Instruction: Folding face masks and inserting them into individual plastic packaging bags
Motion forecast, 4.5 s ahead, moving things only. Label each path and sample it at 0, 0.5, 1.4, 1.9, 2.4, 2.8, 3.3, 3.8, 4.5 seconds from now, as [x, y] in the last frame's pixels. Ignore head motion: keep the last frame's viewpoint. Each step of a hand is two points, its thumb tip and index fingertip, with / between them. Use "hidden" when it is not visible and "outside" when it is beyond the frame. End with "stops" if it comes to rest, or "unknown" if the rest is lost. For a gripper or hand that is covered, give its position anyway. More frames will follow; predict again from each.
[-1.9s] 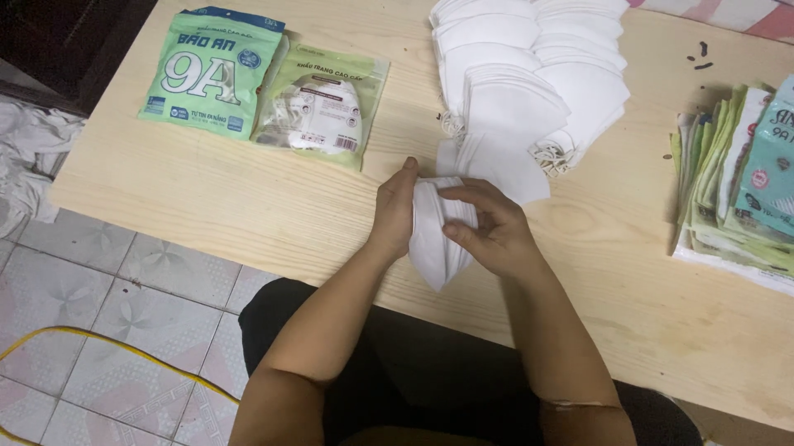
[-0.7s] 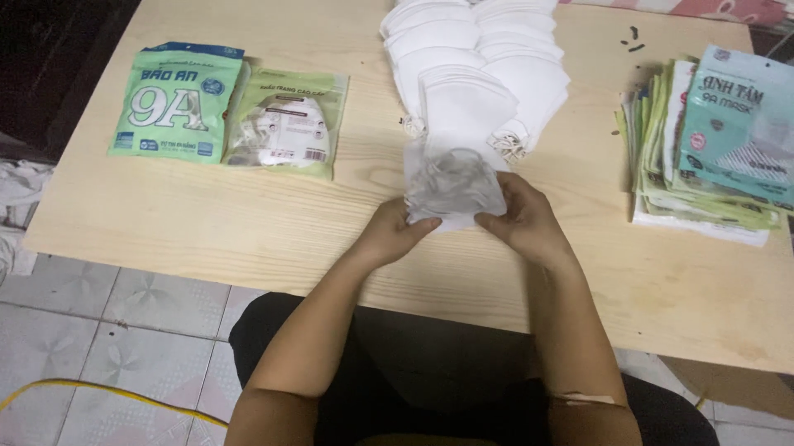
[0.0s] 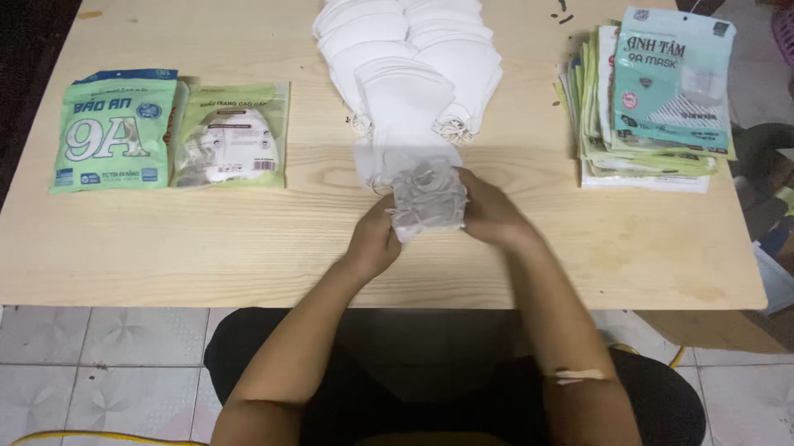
stack of folded white masks: [429, 202] [313, 136] [230, 120] [416, 195] [526, 183] [516, 171] [484, 193] [438, 227] [446, 217]
teal Anh Tam mask bag: [672, 82] [670, 79] [386, 222] [368, 222] [388, 208] [351, 208] [367, 226] [370, 237] [348, 223]
left hand: [404, 224]/[414, 199] [337, 176]/[322, 146] [270, 160]/[259, 152] [393, 225]/[382, 198] [466, 246]/[439, 183] [395, 224]/[392, 189] [395, 214]/[394, 212] [438, 240]/[417, 201] [403, 223]/[393, 187]
right hand: [445, 221]/[438, 167] [605, 133]/[626, 118] [348, 169]/[350, 176] [428, 203]/[418, 179] [536, 198]/[536, 166] [529, 182]/[529, 156] [491, 200]/[487, 170] [442, 234]/[434, 204] [449, 224]/[451, 201]

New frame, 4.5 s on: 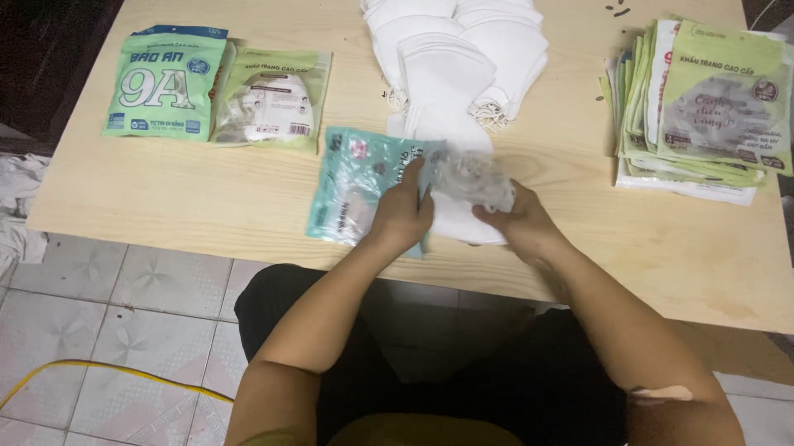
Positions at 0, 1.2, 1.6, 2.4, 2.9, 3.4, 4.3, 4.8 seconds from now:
stack of folded white masks: [469, 198] [479, 197] [467, 196] [446, 207] [453, 206] hidden hidden hidden
teal Anh Tam mask bag: [372, 192] [386, 197] [380, 198] [373, 190] [384, 193] [405, 217] [461, 199] [464, 213]
left hand: [426, 198]/[421, 162] [446, 207]/[426, 155] [434, 186]/[421, 155] [426, 209]/[418, 159] [429, 197]/[421, 153] [476, 234]/[481, 195] [412, 157]/[423, 169] [444, 178]/[441, 182]
right hand: [471, 205]/[476, 184] [490, 207]/[489, 155] [469, 211]/[464, 185] [454, 217]/[462, 185] [456, 218]/[453, 194] [443, 227]/[448, 217] [568, 133]/[553, 123] [484, 186]/[492, 163]

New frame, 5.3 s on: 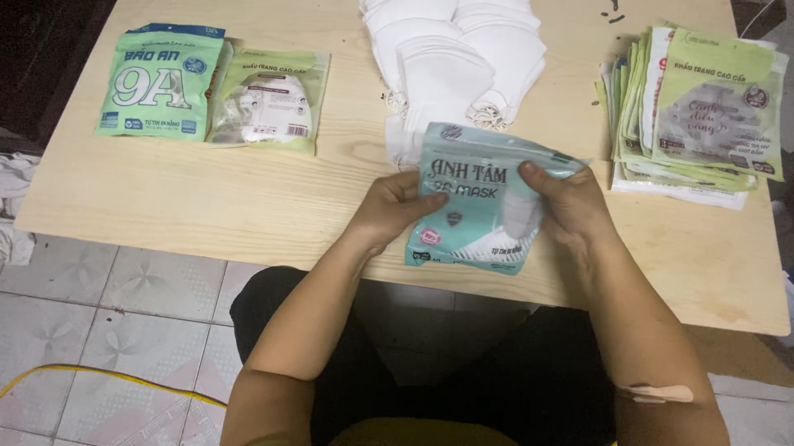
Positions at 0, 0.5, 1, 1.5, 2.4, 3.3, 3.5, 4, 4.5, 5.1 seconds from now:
teal Anh Tam mask bag: [484, 198] [525, 158] [518, 169] [455, 173] [487, 149] [448, 186] [450, 194] [384, 128] [274, 83] [262, 91]
left hand: [457, 195]/[454, 182] [448, 198]/[452, 187] [438, 205]/[433, 170] [441, 191]/[434, 178] [478, 228]/[462, 182] [404, 156]/[409, 162] [413, 160]/[416, 160] [331, 124]/[289, 89] [333, 140]/[322, 113] [310, 121]/[284, 91]
right hand: [515, 166]/[524, 147] [568, 122]/[573, 113] [565, 132]/[575, 121] [470, 209]/[474, 178] [487, 181]/[490, 157] [491, 168]/[478, 174] [486, 163]/[480, 167] [384, 154]/[388, 140] [269, 86]/[280, 83] [397, 110]/[398, 93]

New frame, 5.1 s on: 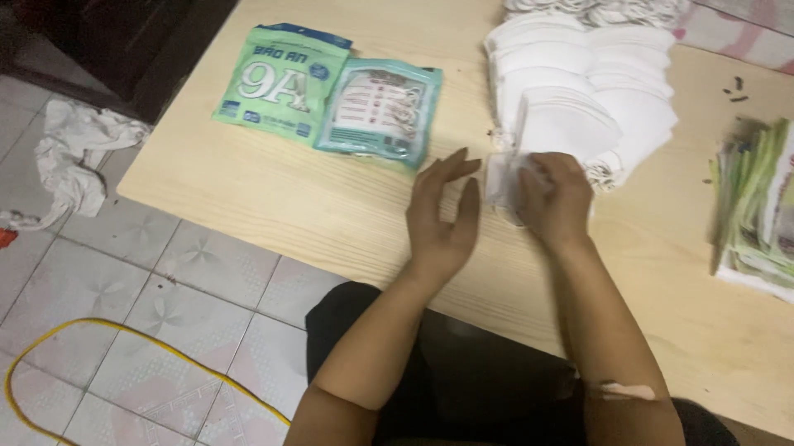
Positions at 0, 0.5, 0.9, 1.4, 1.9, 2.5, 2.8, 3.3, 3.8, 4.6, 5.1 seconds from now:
bunch of white masks: [527, 188] [527, 200] [541, 212] [516, 229] [507, 222] [524, 231] [526, 235] [526, 235] [515, 232] [515, 228] [525, 230]
white folded mask: hidden hidden hidden [554, 194] [556, 211] [536, 235] hidden hidden hidden hidden hidden
white folded mask: hidden hidden hidden hidden hidden hidden hidden hidden [554, 201] [552, 228] [535, 232]
left hand: [471, 184]/[464, 155] [505, 189]/[506, 178] [504, 184]/[500, 173] [504, 197]/[514, 194] [499, 191]/[503, 187] [509, 192]/[523, 199] [509, 195]/[523, 201] [521, 191]/[534, 196] [508, 199]/[514, 195] [505, 191]/[518, 186] [512, 186]/[524, 183]
right hand: [526, 173]/[532, 158] [554, 196]/[570, 174] [563, 198]/[573, 188] [563, 201]/[577, 184] [583, 195]/[589, 192] [558, 207]/[563, 201] [553, 209]/[558, 204] [549, 209]/[551, 205] [557, 213]/[578, 186] [576, 207]/[591, 192] [548, 211]/[558, 202]

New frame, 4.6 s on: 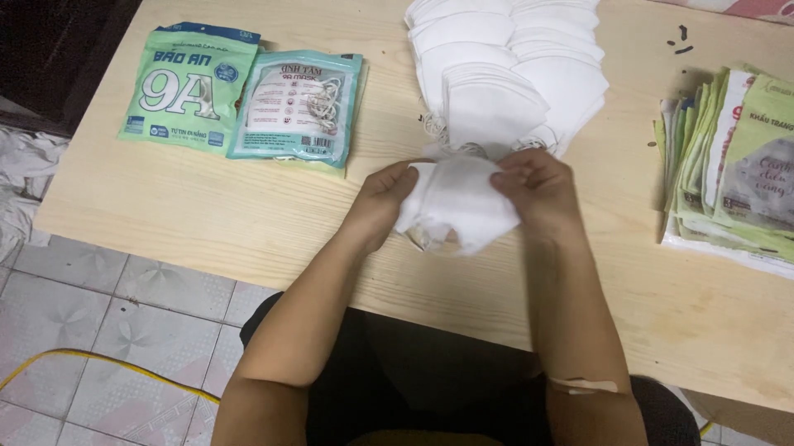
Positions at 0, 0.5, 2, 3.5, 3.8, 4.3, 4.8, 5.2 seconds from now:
bunch of white masks: [434, 207] [445, 208] [410, 160] [402, 163] [428, 186] [447, 205] [409, 164] [406, 162]
white folded mask: hidden hidden [472, 185] [475, 216] [489, 203] [453, 205] hidden hidden
rows of stacked white masks: [505, 72] [505, 72] [505, 72] [505, 72] [505, 72] [505, 72] [491, 61] [500, 82]
left hand: [416, 170]/[431, 162] [419, 165]/[435, 158] [363, 137]/[373, 126] [366, 140]/[372, 129] [410, 164]/[420, 149] [436, 180]/[439, 164] [380, 146]/[381, 134] [377, 141]/[378, 133]
right hand: [490, 177]/[501, 159] [468, 184]/[478, 172] [485, 164]/[488, 157] [482, 201]/[482, 187] [498, 190]/[502, 172] [456, 195]/[465, 184] [462, 84]/[487, 19] [438, 112]/[465, 58]

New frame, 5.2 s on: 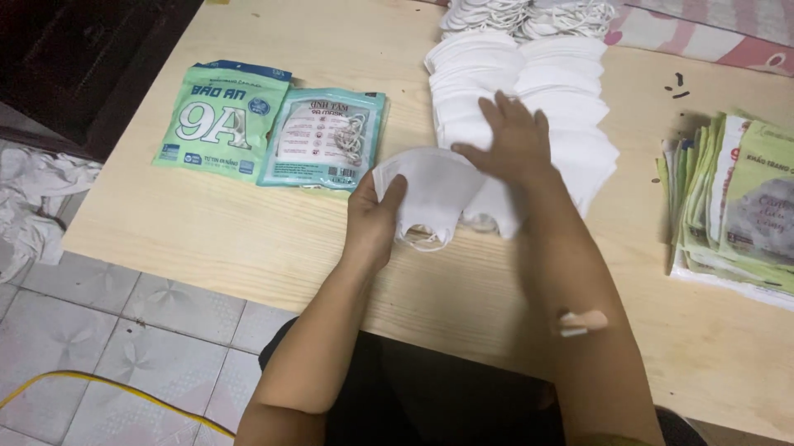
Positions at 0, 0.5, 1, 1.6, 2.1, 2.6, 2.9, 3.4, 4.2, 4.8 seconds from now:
bunch of white masks: [428, 195] [437, 204] [459, 250] [467, 257] [467, 259] [467, 254] [454, 250] [467, 254] [464, 254] [470, 253]
white folded mask: hidden hidden hidden [499, 203] [505, 209] [515, 203] [543, 223] [472, 251] hidden hidden
white folded mask: hidden hidden hidden hidden hidden hidden hidden [498, 197] [555, 199] [479, 244]
left hand: [402, 175]/[402, 167] [412, 183]/[412, 177] [432, 226]/[430, 209] [445, 238]/[463, 234] [445, 239]/[460, 232] [442, 235]/[457, 226] [439, 218]/[445, 216] [445, 225]/[453, 224] [437, 222]/[448, 224] [442, 220]/[457, 225]
right hand: [456, 148]/[481, 100] [514, 180]/[540, 147] [505, 218]/[522, 187] [514, 208]/[520, 191] [530, 204]/[536, 200] [546, 197]/[553, 189] [563, 215]/[590, 197] [505, 212]/[510, 199] [566, 207]/[588, 194] [484, 251]/[491, 229]

